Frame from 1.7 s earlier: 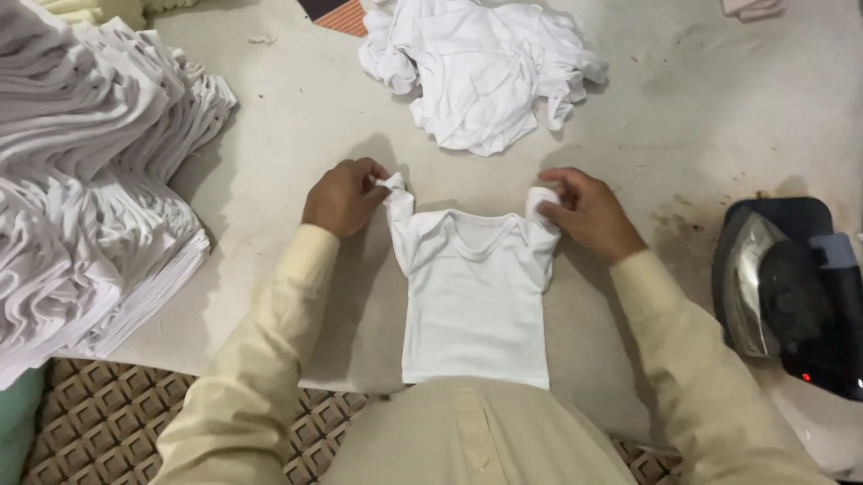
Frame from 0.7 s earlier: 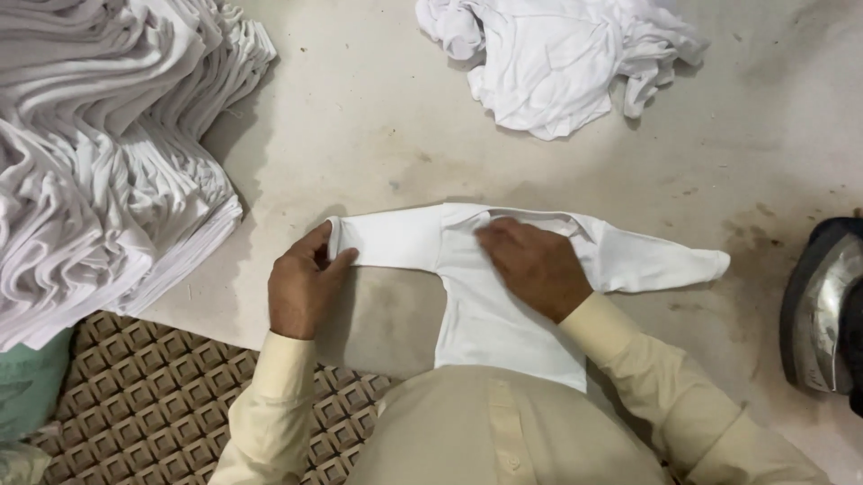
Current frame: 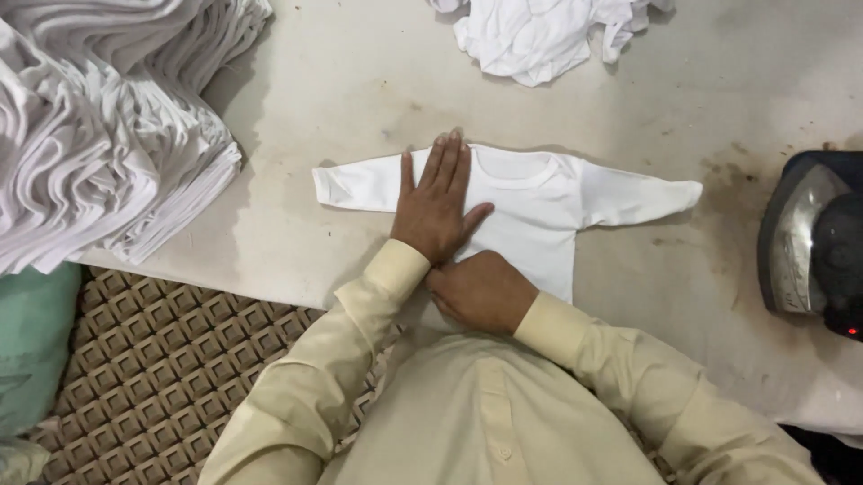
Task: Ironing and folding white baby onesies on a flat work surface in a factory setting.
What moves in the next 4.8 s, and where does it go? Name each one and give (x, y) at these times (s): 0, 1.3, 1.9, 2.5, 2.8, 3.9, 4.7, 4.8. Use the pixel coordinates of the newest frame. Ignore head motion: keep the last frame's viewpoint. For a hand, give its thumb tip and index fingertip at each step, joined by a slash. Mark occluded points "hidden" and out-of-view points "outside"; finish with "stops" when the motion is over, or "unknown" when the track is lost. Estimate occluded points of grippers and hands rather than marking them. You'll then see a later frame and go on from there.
black and silver steam iron: (820, 245) (820, 245) (820, 245) (820, 245) (820, 245) (665, 200) (563, 168) (541, 187)
left hand: (494, 203)/(468, 151) (543, 155)/(530, 157) (543, 158)/(538, 151) (598, 205)/(582, 158) (600, 211)/(585, 157) (583, 244)/(564, 210) (337, 186)/(315, 175) (330, 180)/(318, 180)
right hand: (435, 313)/(442, 302) (691, 194)/(697, 167) (690, 198)/(686, 178) (683, 214)/(685, 177) (617, 198)/(645, 160) (649, 190)/(654, 163) (547, 148)/(563, 116) (518, 172)/(524, 135)

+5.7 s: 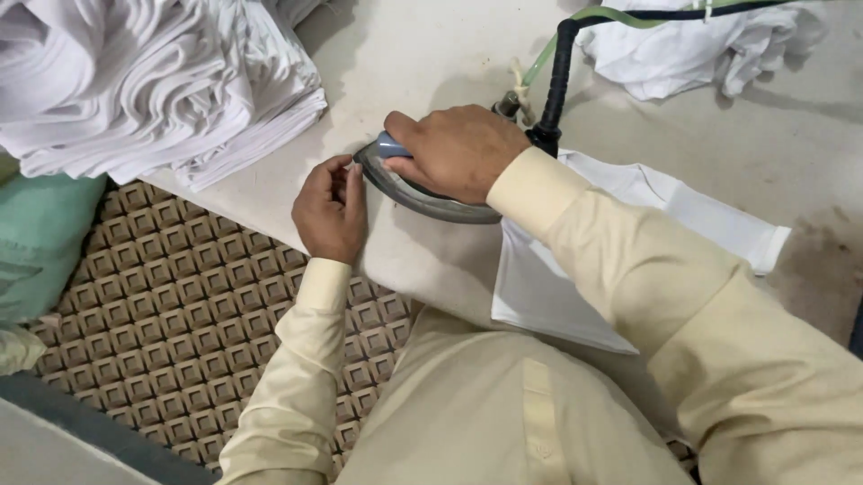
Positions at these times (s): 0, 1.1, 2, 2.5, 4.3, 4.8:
white long-sleeved baby shirt: (573, 242) outside stops
black and silver steam iron: (445, 172) (545, 323) (659, 328) outside outside outside
left hand: (350, 168)/(345, 160) (368, 175)/(355, 158) (376, 171)/(359, 158) (380, 168)/(358, 157) unknown
right hand: (393, 162)/(402, 136) (510, 339)/(519, 301) (667, 297)/(675, 286) outside (469, 144)/(461, 123) (648, 26)/(640, 20)

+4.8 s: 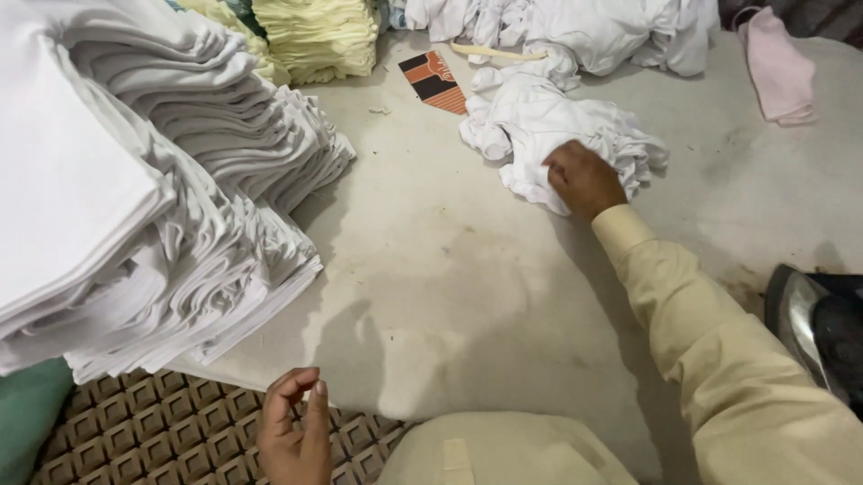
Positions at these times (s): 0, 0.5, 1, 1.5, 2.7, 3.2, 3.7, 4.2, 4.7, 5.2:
white long-sleeved baby shirt: (573, 168) (473, 367) (457, 389) (439, 417) (597, 292) outside (683, 278) (557, 356) (560, 344) (548, 341)
left hand: (318, 386)/(318, 378) (442, 352)/(447, 353) (408, 432)/(416, 417) (340, 444)/(346, 409) (457, 276)/(478, 262) outside/(577, 349) (513, 309)/(519, 285) (498, 450)/(498, 443) (425, 241)/(405, 244) (390, 283)/(377, 290)
right hand: (552, 176)/(545, 172) (476, 296)/(459, 280) (484, 461)/(486, 452) outside/(504, 474) (800, 372)/(766, 344) (592, 460)/(586, 436) (789, 307)/(829, 306) (635, 463)/(629, 448) (722, 315)/(728, 293) (519, 288)/(522, 282)

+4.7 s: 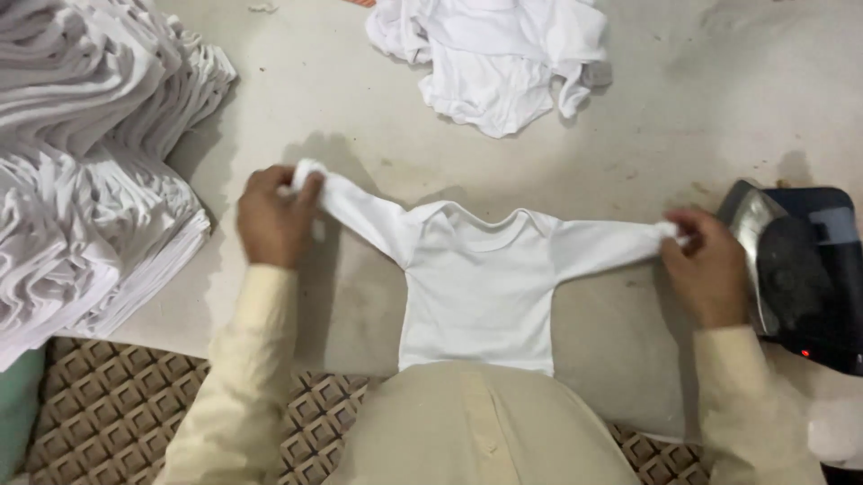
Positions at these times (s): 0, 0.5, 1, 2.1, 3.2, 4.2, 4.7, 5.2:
white long-sleeved baby shirt: (479, 286) (455, 284) (451, 275) (468, 298) (477, 291) (480, 281) (474, 280) (469, 284)
black and silver steam iron: (796, 280) (796, 280) (796, 280) (796, 280) (796, 280) (796, 280) (796, 280) (777, 276)
left hand: (322, 181)/(302, 185) (287, 233)/(272, 242) (276, 232)/(275, 232) (455, 275)/(426, 219) (499, 230)/(496, 221) (501, 208)/(495, 201) (564, 268)/(539, 208) (560, 271)/(542, 205)
right hand: (654, 242)/(664, 218) (424, 233)/(432, 223) (445, 209)/(443, 200) (404, 408)/(405, 391) (653, 250)/(659, 229) (666, 248)/(662, 230) (572, 259)/(596, 224) (797, 236)/(834, 228)

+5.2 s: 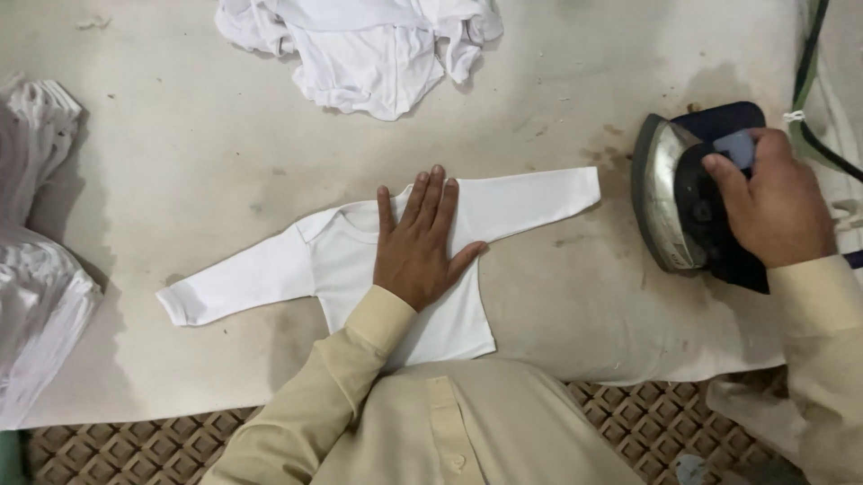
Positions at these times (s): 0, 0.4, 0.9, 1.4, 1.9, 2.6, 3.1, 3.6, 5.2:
white long-sleeved baby shirt: (398, 276) (400, 279) (360, 283) (334, 300) (332, 330) (339, 332) (351, 313) (386, 311) outside
black and silver steam iron: (708, 199) (555, 215) (423, 188) (330, 239) (193, 306) (348, 253) (431, 371) (476, 218) hidden
left hand: (487, 243)/(454, 179) (471, 244)/(437, 175) (184, 302)/(175, 312) (166, 325)/(161, 310) (66, 367)/(62, 356) (155, 328)/(101, 324) (159, 323)/(99, 325) (368, 287)/(324, 237) outside
right hand: (713, 158)/(750, 141) (542, 207)/(547, 174) (384, 179)/(398, 146) (286, 282)/(270, 245) (95, 353)/(105, 313) (276, 232)/(306, 212) (377, 433)/(371, 388) (427, 181)/(465, 178) outside

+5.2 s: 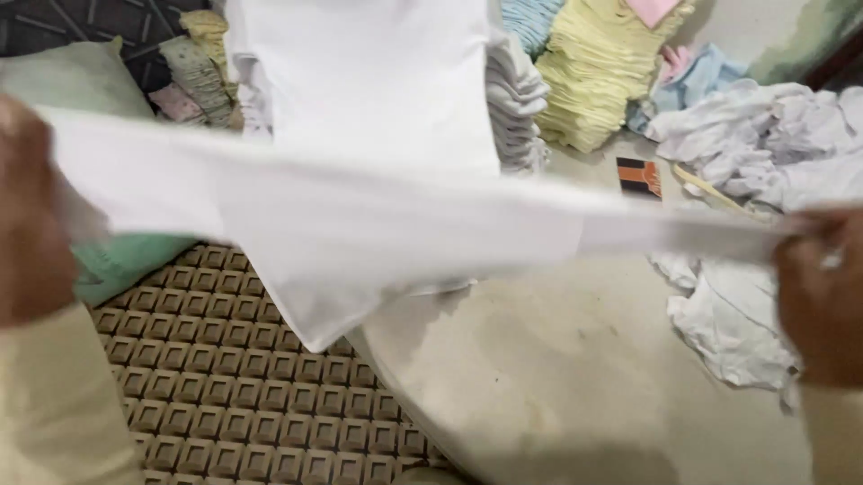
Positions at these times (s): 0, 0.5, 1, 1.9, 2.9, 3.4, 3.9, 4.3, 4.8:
white long-sleeved baby shirt: (391, 236) (361, 74) (385, 93) (428, 126) (428, 126) (428, 126) (428, 126) hidden hidden
white long-sleeved baby shirt: hidden hidden hidden (630, 449) outside outside outside (818, 467) outside
left hand: (59, 155)/(59, 159) (233, 59)/(257, 42) unknown
right hand: (797, 241)/(782, 230) (530, 105)/(510, 64) (621, 377)/(617, 363) outside outside outside outside outside outside

